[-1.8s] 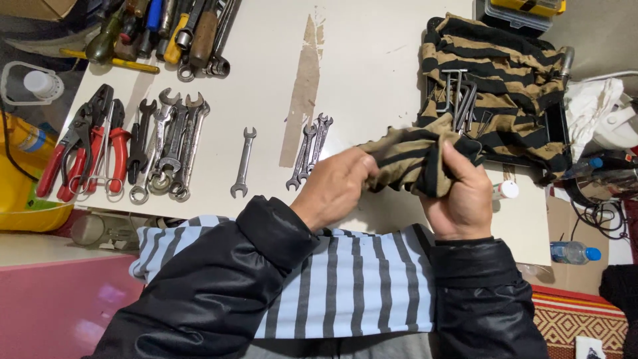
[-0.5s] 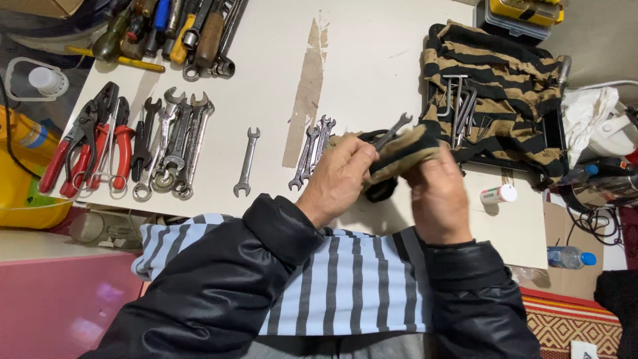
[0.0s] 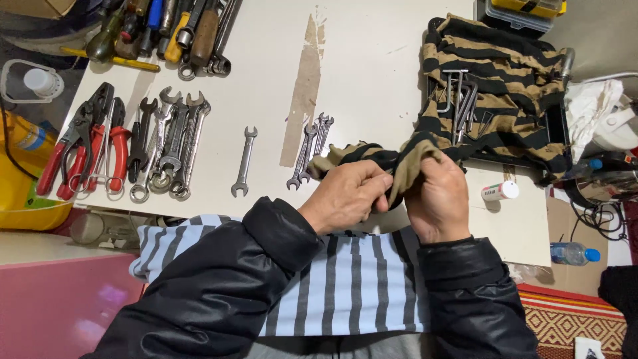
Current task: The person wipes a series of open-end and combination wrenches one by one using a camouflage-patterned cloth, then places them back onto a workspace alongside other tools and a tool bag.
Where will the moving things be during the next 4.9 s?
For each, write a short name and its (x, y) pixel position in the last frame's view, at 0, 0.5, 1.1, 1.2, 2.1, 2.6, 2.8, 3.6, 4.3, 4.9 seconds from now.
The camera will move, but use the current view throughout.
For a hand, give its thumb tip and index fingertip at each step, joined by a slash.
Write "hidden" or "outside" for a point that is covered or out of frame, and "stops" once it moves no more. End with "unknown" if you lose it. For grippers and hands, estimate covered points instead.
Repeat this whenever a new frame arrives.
slim dark open-end wrench: (386, 148) (390, 157) (396, 162) (396, 162) (398, 156) (399, 153) (398, 148) (403, 151) (407, 155) (404, 161)
left hand: (382, 181)/(387, 192) (381, 164)/(386, 177) (385, 171)/(390, 186) (385, 168)/(390, 183) (388, 173)/(395, 187) (382, 169)/(391, 183) (378, 167)/(385, 183) (381, 171)/(389, 186) (385, 174)/(394, 184) (387, 178)/(393, 192)
right hand: (421, 152)/(414, 156) (402, 161)/(391, 160) (418, 162)/(422, 168) (407, 171)/(408, 171) (408, 165)/(409, 148) (399, 163)/(389, 147) (401, 169)/(397, 155) (396, 173)/(385, 167) (404, 179)/(402, 174) (417, 169)/(415, 169)

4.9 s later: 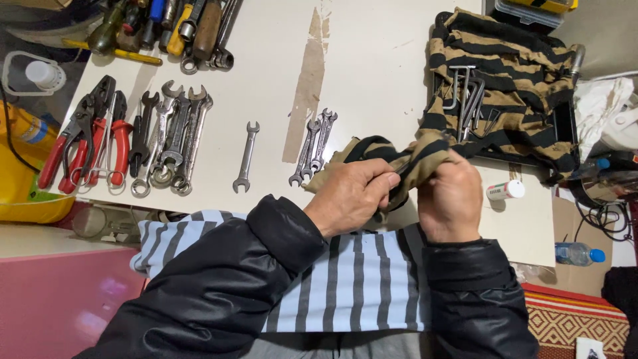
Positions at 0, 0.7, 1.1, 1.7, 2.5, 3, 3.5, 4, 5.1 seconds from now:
black and tan striped wiping cloth: (404, 163) (412, 161) (412, 163) (412, 166) (404, 166) (412, 162) (388, 186) (402, 149) (425, 139)
slim dark open-end wrench: (409, 158) (405, 165) (401, 167) (404, 162) (415, 150) (399, 138) (391, 123) hidden hidden
left hand: (391, 175)/(397, 190) (386, 176)/(393, 185) (391, 177)/(384, 169) (384, 174)/(396, 186) (391, 174)/(402, 186) (381, 165)/(392, 173) (376, 153)/(387, 163) (380, 163)/(387, 173) (380, 169)/(383, 184)
right hand: (422, 166)/(420, 166) (429, 167)/(432, 157) (429, 165)/(433, 157) (424, 166)/(433, 168) (412, 152)/(401, 158) (430, 156)/(418, 138) (400, 191)/(386, 172) (409, 162)/(407, 146) (414, 147)/(426, 121)

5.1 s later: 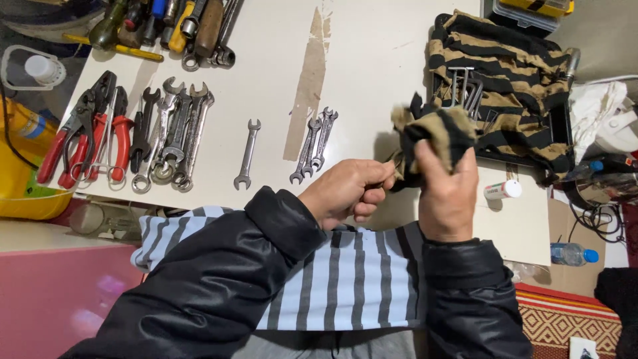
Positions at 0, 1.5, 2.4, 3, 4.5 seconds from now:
black and tan striped wiping cloth: (431, 140) (429, 168) (412, 165) stops
slim dark open-end wrench: hidden (404, 183) (230, 127) hidden hidden
bright silver open-end wrench: (248, 154) (248, 154) (248, 154) (243, 145) (227, 141)
left hand: (385, 169)/(388, 184) (394, 192)/(378, 202) (222, 139)/(219, 148) (246, 149)/(227, 147) (223, 142)/(221, 141)
right hand: (419, 147)/(431, 122) (447, 156)/(444, 140) (430, 149)/(434, 135) (425, 150)/(428, 135) (419, 157)/(422, 139)

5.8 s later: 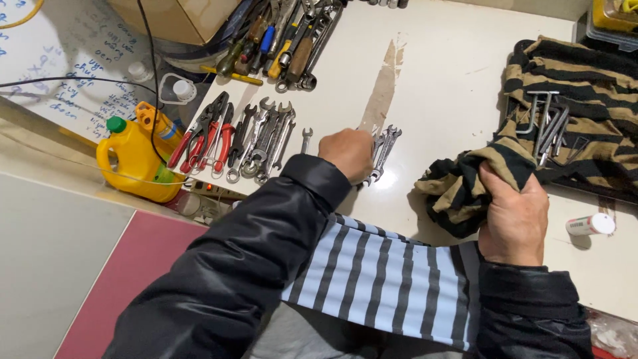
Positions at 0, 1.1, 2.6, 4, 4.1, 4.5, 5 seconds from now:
black and tan striped wiping cloth: (471, 184) (468, 187) (469, 187) (464, 190) (466, 189) (484, 175) (497, 174)
steel open-end wrench: (365, 159) (365, 159) (367, 152) (368, 146) (364, 144) (417, 147) (450, 181)
left hand: (359, 158)/(361, 162) (357, 166)/(353, 166) (375, 167)/(364, 172) (362, 164)/(354, 163) (359, 163)/(354, 161) (413, 161)/(416, 163) (441, 185)/(448, 188)
right hand: (485, 170)/(491, 155) (479, 171)/(483, 154) (478, 173)/(480, 159) (487, 170)/(484, 159) (490, 170)/(487, 159) (513, 163)/(510, 148) (505, 160)/(512, 140)

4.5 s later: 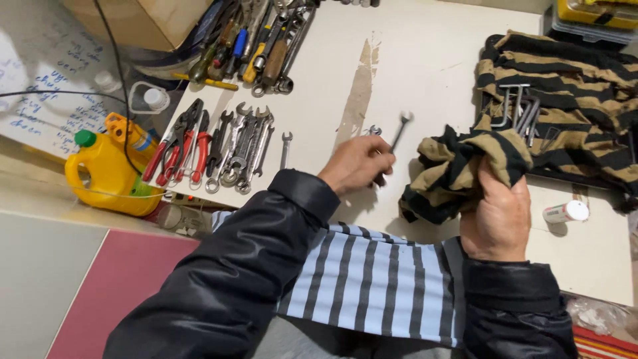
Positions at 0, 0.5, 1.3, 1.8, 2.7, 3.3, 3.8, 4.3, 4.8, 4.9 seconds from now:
black and tan striped wiping cloth: (459, 172) (470, 170) (465, 181) (446, 175) (440, 173) (451, 182) (466, 180) (474, 181) (477, 181) (470, 180)
steel open-end wrench: (394, 146) (428, 177) (439, 183) (428, 193) hidden hidden (442, 190) (448, 183) (434, 177) (430, 177)
left hand: (391, 160)/(394, 161) (418, 183)/(426, 186) (433, 189)/(435, 197) (423, 182)/(428, 194) (426, 188)/(417, 200) (429, 190)/(423, 205) (430, 191)/(441, 209) (431, 189)/(437, 202) (425, 180)/(440, 190) (422, 177)/(437, 186)
right hand: (485, 159)/(481, 144) (477, 156)/(482, 136) (465, 160)/(474, 148) (453, 165)/(457, 159) (437, 179)/(441, 163) (452, 174)/(463, 154) (473, 168)/(470, 153) (488, 180)/(496, 154) (486, 173)/(489, 154) (463, 167)/(461, 149)

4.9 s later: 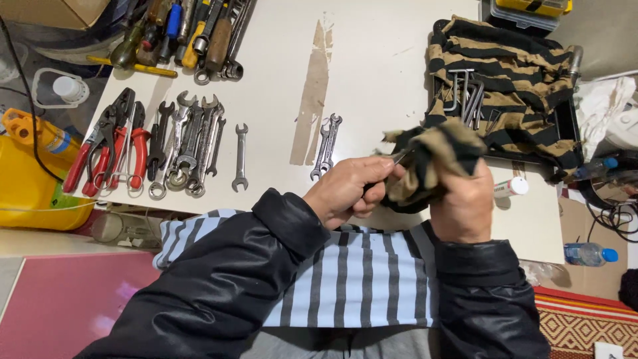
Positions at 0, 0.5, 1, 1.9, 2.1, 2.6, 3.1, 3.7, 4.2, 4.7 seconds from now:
black and tan striped wiping cloth: (435, 164) (432, 163) (442, 158) (407, 185) (421, 170) (414, 175) (400, 183) (392, 185) (410, 173) (411, 179)
steel open-end wrench: (394, 162) (399, 162) (404, 163) (404, 174) (404, 177) (396, 171) (383, 148) (370, 134) (400, 159) (401, 164)
left hand: (387, 162)/(401, 170) (392, 165)/(402, 175) (397, 167)/(403, 181) (383, 183)/(383, 196) (395, 177)/(399, 192) (387, 176)/(386, 188) (390, 170)/(391, 160) (383, 148)/(376, 157) (395, 163)/(397, 179) (394, 168)/(397, 182)
right hand: (428, 151)/(425, 133) (437, 155)/(435, 140) (461, 146)/(458, 125) (402, 183)/(406, 173) (422, 149)/(423, 149) (417, 153)/(414, 151) (405, 169)/(399, 158) (424, 175)/(415, 161) (435, 151)/(410, 152) (430, 166)/(427, 161)

